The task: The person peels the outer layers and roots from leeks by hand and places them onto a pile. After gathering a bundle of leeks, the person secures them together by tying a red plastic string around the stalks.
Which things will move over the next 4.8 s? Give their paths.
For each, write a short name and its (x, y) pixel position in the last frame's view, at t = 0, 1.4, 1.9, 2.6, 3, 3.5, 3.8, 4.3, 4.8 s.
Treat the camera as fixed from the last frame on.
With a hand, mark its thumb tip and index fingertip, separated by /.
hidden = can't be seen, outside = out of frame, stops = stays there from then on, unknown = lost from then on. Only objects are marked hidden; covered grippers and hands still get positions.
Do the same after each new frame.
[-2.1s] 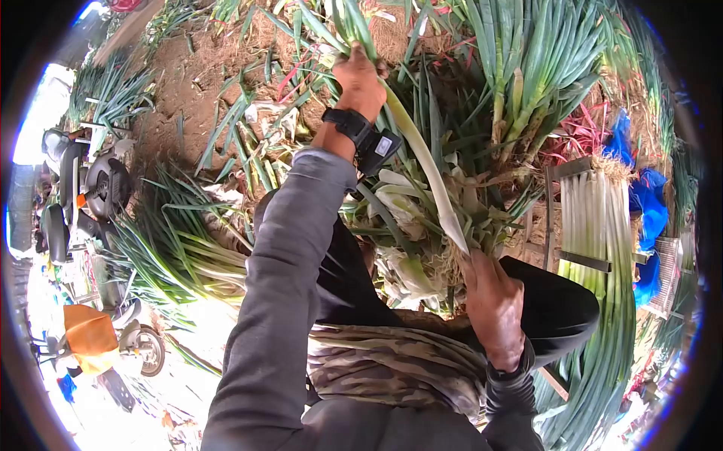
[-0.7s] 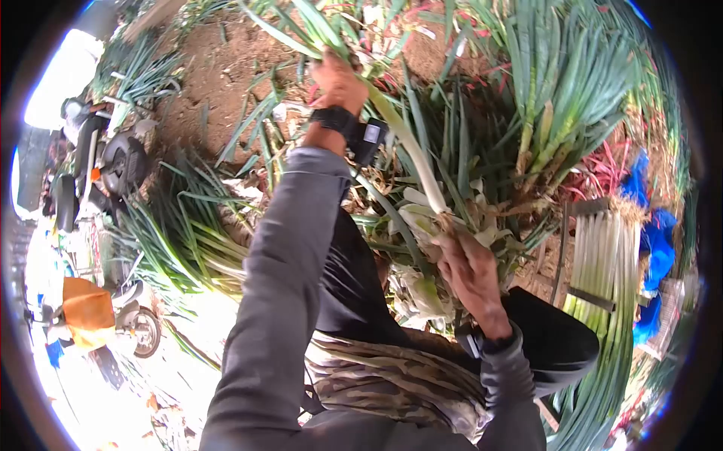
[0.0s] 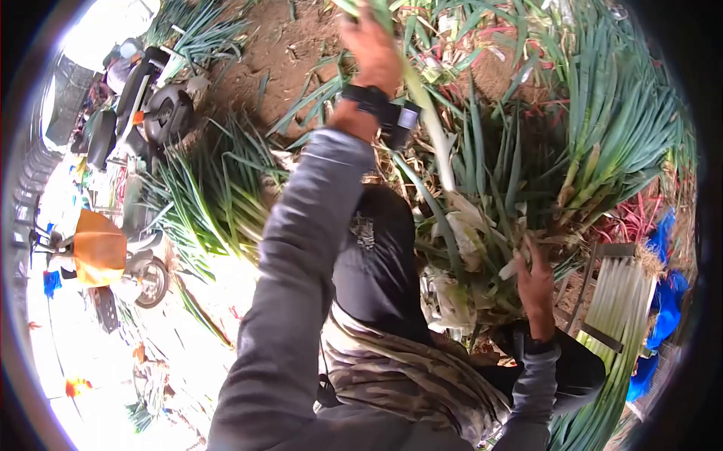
heap of leek peelings and leaves: (480, 214) (480, 214) (483, 222) (468, 205) (462, 193) (459, 194) (457, 197) (464, 200) (461, 191)
left hand: (364, 5)/outside (346, 170)/(351, 163) (376, 176)/(358, 177) (432, 197)/(437, 200) (425, 193)/(431, 195) (427, 196)/(431, 194) (430, 190)/(434, 189) (444, 189)/(450, 185) (439, 191)/(443, 183)
right hand: (520, 256)/(529, 232) (559, 244)/(562, 248) (548, 279)/(552, 289) (483, 222)/(492, 223) (467, 193)/(471, 192) (516, 196)/(520, 202) (467, 220)/(469, 215) (505, 290)/(501, 293) (483, 240)/(486, 233)

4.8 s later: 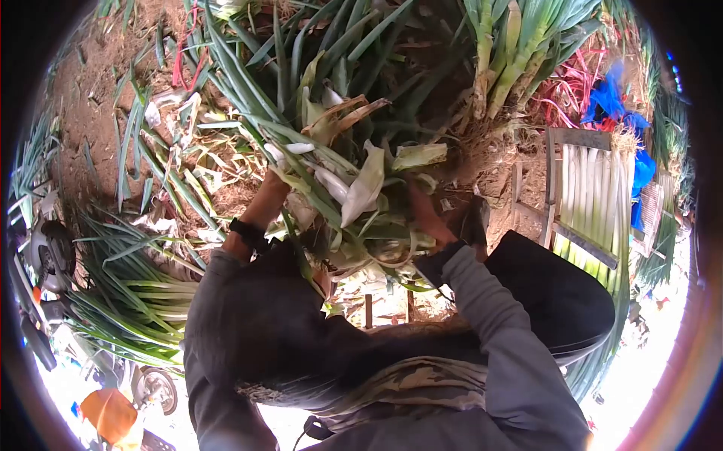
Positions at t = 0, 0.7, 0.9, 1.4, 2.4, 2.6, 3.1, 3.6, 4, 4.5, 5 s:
heap of leek peelings and leaves: (337, 147) (347, 154) (354, 160) (370, 154) outside outside outside hidden hidden hidden hidden
left hand: (306, 169)/(307, 152) (309, 169)/(311, 156) (311, 154)/(320, 150) (339, 119)/(342, 116) unknown
right hand: (398, 193)/(398, 173) (395, 195)/(384, 175) (407, 198)/(395, 177) (436, 193)/(430, 165) unknown

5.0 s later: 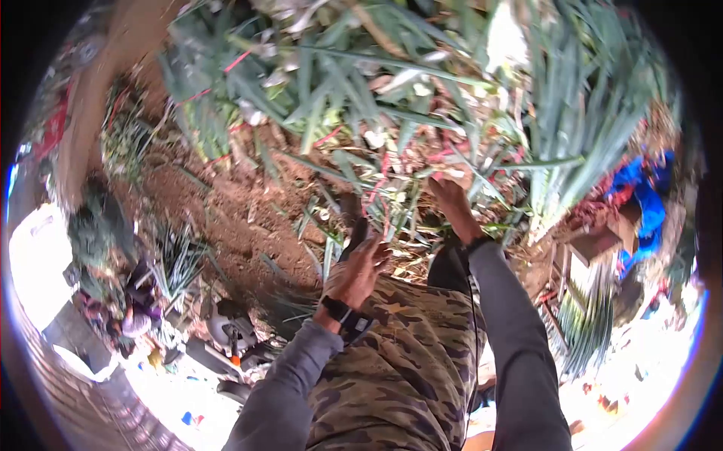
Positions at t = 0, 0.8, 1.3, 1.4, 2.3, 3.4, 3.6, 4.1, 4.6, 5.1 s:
handful of loose green leek leaves: hidden hidden hidden hidden (346, 76) (359, 44) (346, 64) outside hidden hidden
left hand: (377, 238)/(385, 239) (296, 256)/(322, 251) (316, 288)/(329, 289) (318, 283)/(328, 283) (260, 198)/(268, 199) (373, 62)/(371, 59) (354, 74)/(354, 71) outside (293, 84)/(283, 73) (334, 42)/(316, 33)
right hand: (428, 189)/(431, 180) (367, 214)/(376, 211) (397, 279)/(398, 282) (394, 273)/(391, 271) (418, 137)/(452, 142) (370, 102)/(377, 81) (362, 114)/(370, 103) (422, 86)/(420, 93) (419, 89)/(434, 100) (424, 113)/(433, 102)

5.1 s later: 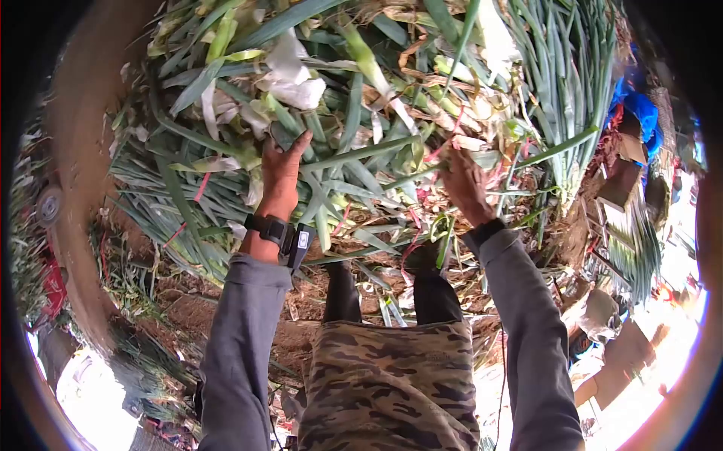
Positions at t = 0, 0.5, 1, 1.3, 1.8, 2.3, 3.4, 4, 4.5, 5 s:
leek bundle tied with red string: hidden hidden (403, 98) (399, 108) (368, 139) (414, 178) (479, 235) (504, 190) (521, 166) (521, 166)
left hand: (312, 135)/(277, 124) (299, 202)/(298, 201) (357, 217)/(361, 215) (368, 227)/(372, 226) (367, 230)/(370, 225) (448, 290)/(426, 262) (426, 253)/(429, 240) (554, 226)/(536, 215) (476, 243)/(471, 244) (404, 247)/(401, 244)
right hand: (443, 166)/(447, 148) (346, 97)/(345, 77) (446, 140)/(443, 151) (453, 134)/(446, 146) (419, 238)/(424, 218) (522, 330)/(533, 303) (563, 329)/(558, 325) (584, 274)/(577, 271) (531, 280)/(522, 280) (465, 212)/(460, 205)

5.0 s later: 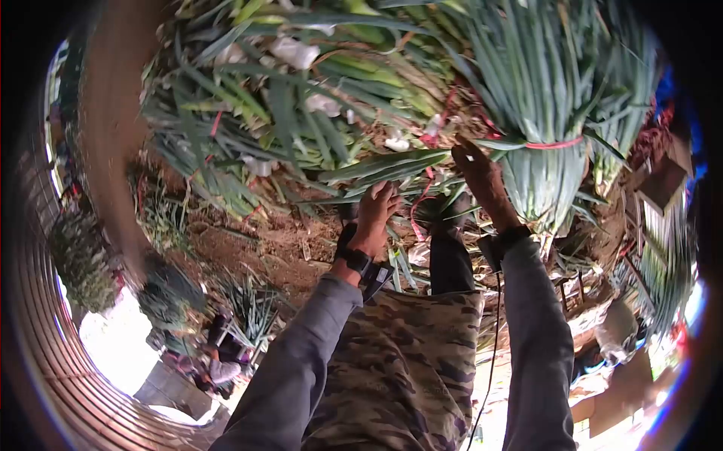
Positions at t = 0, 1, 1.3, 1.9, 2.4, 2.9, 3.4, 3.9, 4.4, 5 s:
leek bundle with muddy roots and red string: (367, 85) (376, 96) (380, 101) (364, 107) (375, 105) (386, 104) (398, 110) (387, 116) (405, 146) (469, 181)
left hand: (390, 185)/(392, 183) (329, 188)/(337, 186) (348, 188)/(359, 188) (353, 161)/(354, 153) (373, 162)/(386, 150) (397, 153)/(384, 146) (392, 158)/(389, 156) (398, 175)/(415, 165) (416, 216)/(433, 207) (521, 281)/(518, 276)
right hand: (456, 153)/(456, 146) (426, 125)/(423, 142) (401, 174)/(396, 185) (418, 268)/(413, 263) (477, 316)/(471, 317) (498, 264)/(492, 270) (480, 267)/(478, 267) (455, 295)/(455, 295) (483, 348)/(487, 351) (543, 348)/(535, 354)

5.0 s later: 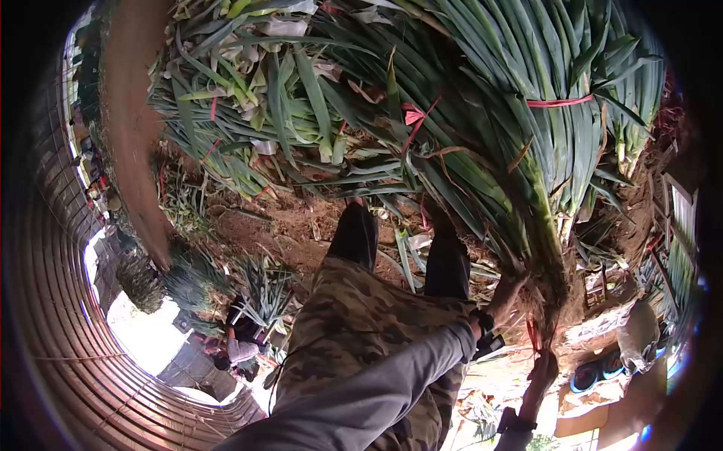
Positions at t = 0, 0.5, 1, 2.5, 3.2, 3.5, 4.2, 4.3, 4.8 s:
leek bundle with muddy roots and red string: (469, 152) (441, 136) stops
leek bundle tied with red string: (254, 122) (254, 122) (254, 122) (279, 150) (404, 215) (482, 178) (548, 87) stops
left hand: (525, 267)/(524, 262) (411, 189)/(417, 188) (297, 175)/(292, 159) (246, 171)/(267, 158) (354, 240)/(380, 221) (430, 312)/(478, 265) (418, 277)/(426, 276) (414, 284)/(422, 281) (275, 247)/(285, 248)
right hand: (548, 351)/(538, 356) (515, 247)/(517, 243) (345, 150)/(352, 149) (271, 197)/(275, 202) (457, 356)/(456, 351) (588, 377)/(604, 362) (462, 333)/(466, 323) (452, 318)/(457, 310) (317, 215)/(328, 213)

